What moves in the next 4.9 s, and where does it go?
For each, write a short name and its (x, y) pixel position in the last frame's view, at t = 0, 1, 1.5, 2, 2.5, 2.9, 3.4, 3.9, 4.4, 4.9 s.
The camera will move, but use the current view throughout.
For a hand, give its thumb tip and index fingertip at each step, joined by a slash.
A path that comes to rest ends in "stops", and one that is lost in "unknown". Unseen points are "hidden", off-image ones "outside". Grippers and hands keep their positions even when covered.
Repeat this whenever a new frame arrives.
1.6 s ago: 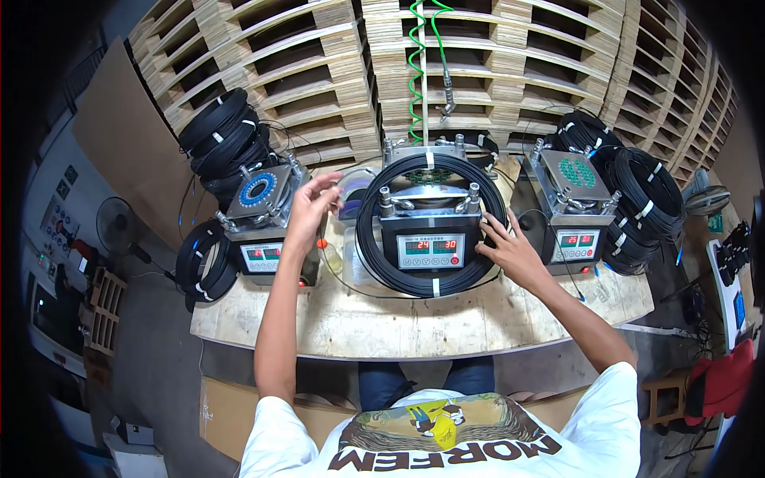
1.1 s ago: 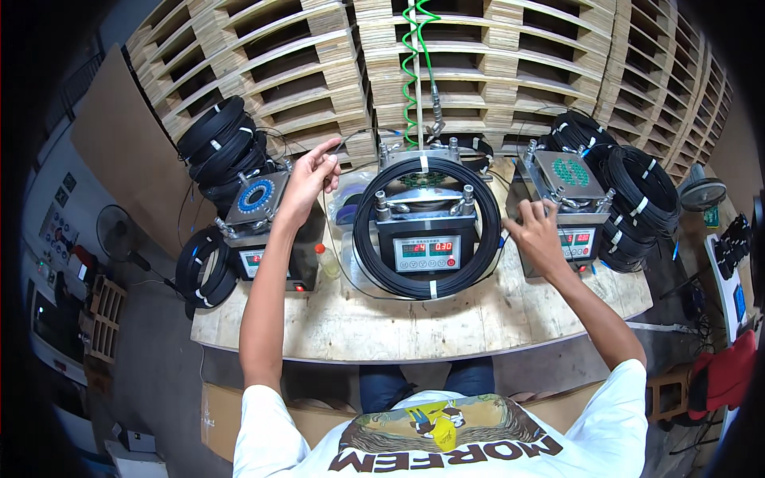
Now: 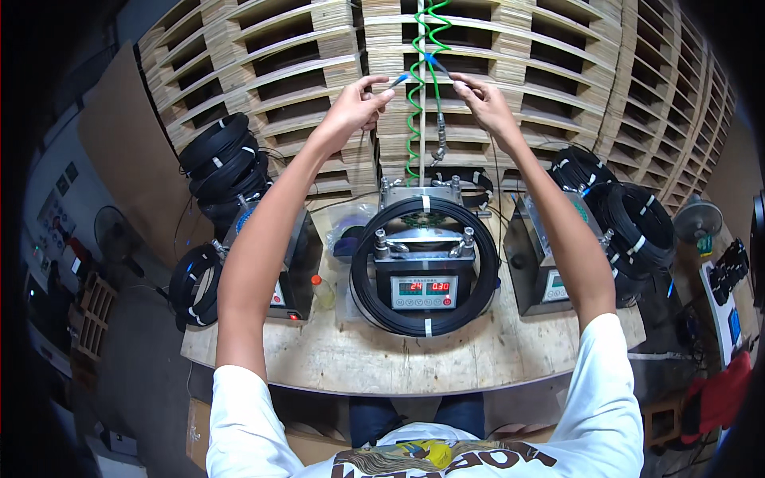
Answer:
left hand: (391, 91)/(392, 84) (401, 184)/(404, 182) (401, 190)/(401, 188) (399, 195)/(401, 190) (397, 194)/(399, 188) (395, 190)/(397, 184) (399, 189)/(396, 191) (418, 190)/(417, 192) (414, 195)/(414, 192) (423, 190)/(412, 196)
right hand: (453, 83)/(447, 75) (439, 182)/(438, 182) (438, 184)/(440, 187) (433, 191)/(436, 189) (431, 197)/(425, 193) (434, 202)/(433, 194) (435, 202)/(435, 193) stops

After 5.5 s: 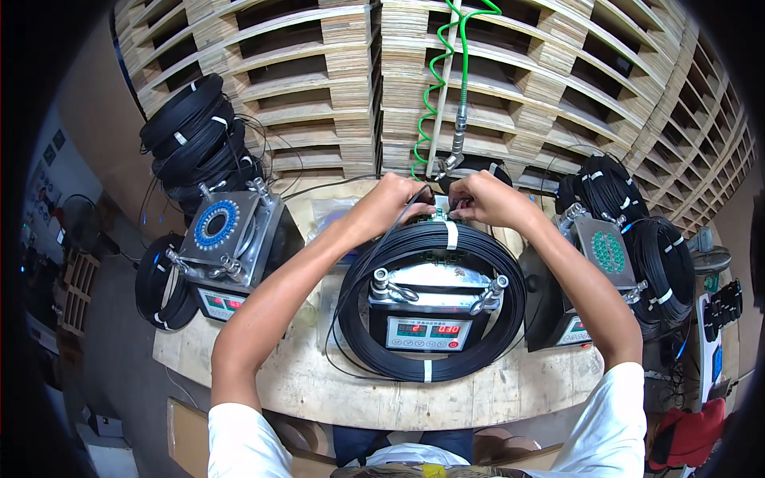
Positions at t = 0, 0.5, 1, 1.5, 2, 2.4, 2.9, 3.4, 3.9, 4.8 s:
left hand: (433, 212)/(428, 202) (434, 213)/(429, 203) (418, 189)/(444, 188) (418, 190)/(442, 196) (426, 187)/(442, 193) (424, 189)/(441, 195) (424, 186)/(442, 190) (387, 155)/(392, 166) (372, 161)/(380, 173) (382, 170)/(383, 183)
right hand: (456, 217)/(458, 205) (459, 218)/(458, 208) (458, 164)/(464, 177) (480, 181)/(479, 184) (486, 178)/(481, 183) (485, 176)/(475, 177) (492, 179)/(484, 179) (476, 212)/(481, 173) stops

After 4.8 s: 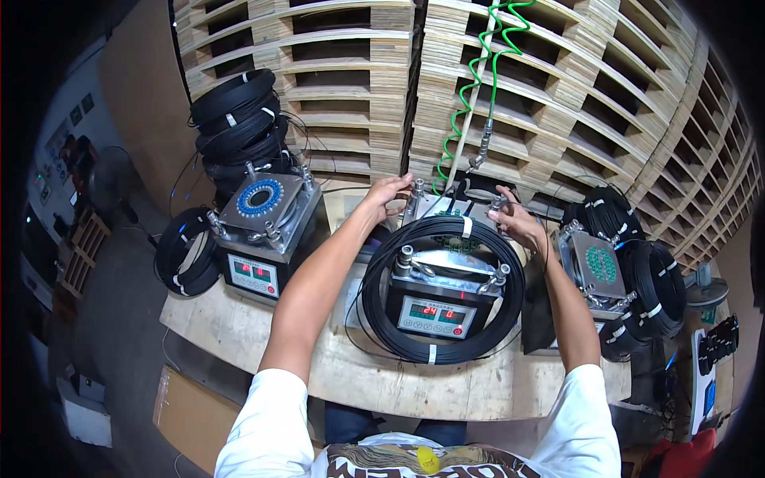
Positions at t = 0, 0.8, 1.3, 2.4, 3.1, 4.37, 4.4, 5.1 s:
left hand: (411, 173)/(410, 184) (431, 276)/(415, 252) (443, 287)/(420, 267) (386, 269)/(381, 257) (398, 275)/(381, 267) (387, 269)/(370, 267) stops
right hand: (490, 215)/(498, 187) (522, 260)/(517, 243) (496, 288)/(495, 267) (492, 289)/(493, 270) (495, 290)/(491, 272) (499, 287)/(501, 282) (501, 286)/(503, 279) (514, 284)/(518, 282)

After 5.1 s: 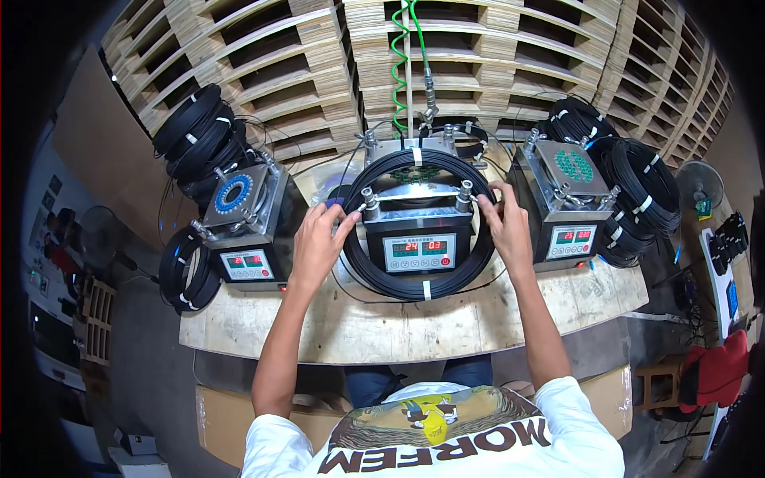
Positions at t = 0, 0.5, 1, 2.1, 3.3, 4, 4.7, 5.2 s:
left hand: (357, 218)/(341, 224) (356, 220)/(341, 226) (359, 217)/(343, 221) (356, 238)/(350, 237) (346, 219)/(330, 194) (337, 203)/(351, 189) (358, 220)/(344, 221) (312, 149)/(323, 152)
right hand: (486, 205)/(491, 203) (482, 204)/(495, 201) (477, 217)/(487, 203) (470, 257)/(472, 248) (491, 173)/(478, 170) (493, 176)/(479, 177) (482, 202)/(489, 201) (503, 115)/(498, 123)

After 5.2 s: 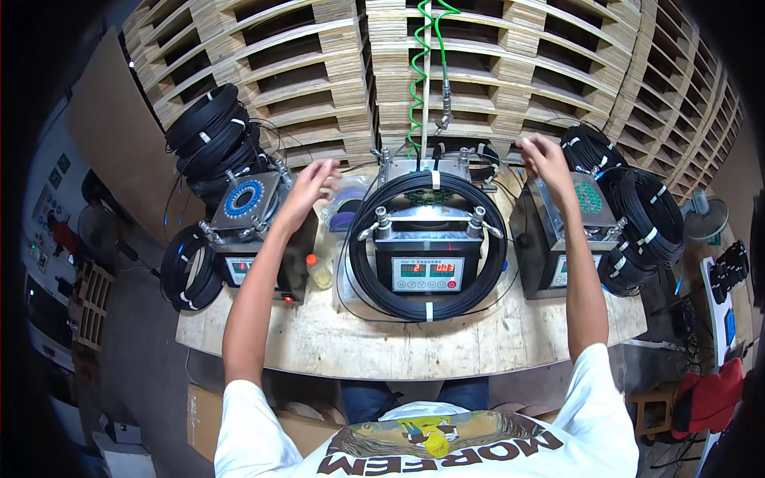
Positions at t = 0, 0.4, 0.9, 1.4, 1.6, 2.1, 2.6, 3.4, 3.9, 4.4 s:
left hand: (328, 162)/(338, 166) (386, 147)/(381, 157) (355, 175)/(348, 167) (374, 173)/(370, 159) (375, 159)/(371, 156) (380, 152)/(380, 158) (385, 153)/(375, 157) (389, 153)/(384, 159) stops
right hand: (519, 143)/(514, 151) (469, 151)/(470, 157) (528, 153)/(514, 156) (494, 165)/(486, 166) (476, 164)/(468, 166) (467, 156)/(462, 162) (472, 154)/(468, 164) (476, 154)/(472, 161) (476, 151)/(473, 161) (477, 162)/(467, 166)

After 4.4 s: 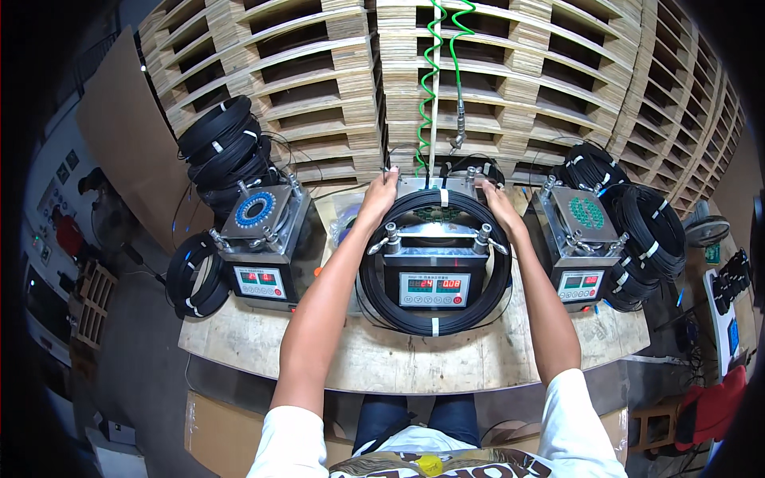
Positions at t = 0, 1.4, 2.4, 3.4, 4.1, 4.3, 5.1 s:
left hand: (395, 168)/(393, 178) (403, 171)/(386, 169) (400, 168)/(390, 172) (394, 164)/(392, 176) (393, 162)/(383, 168) (392, 163)/(388, 172) (381, 159)/(380, 169)
right hand: (482, 179)/(472, 184) (472, 182)/(465, 182) (477, 169)/(478, 183) (474, 172)/(472, 186) (471, 169)/(472, 176) (471, 169)/(475, 176) (480, 170)/(478, 183)

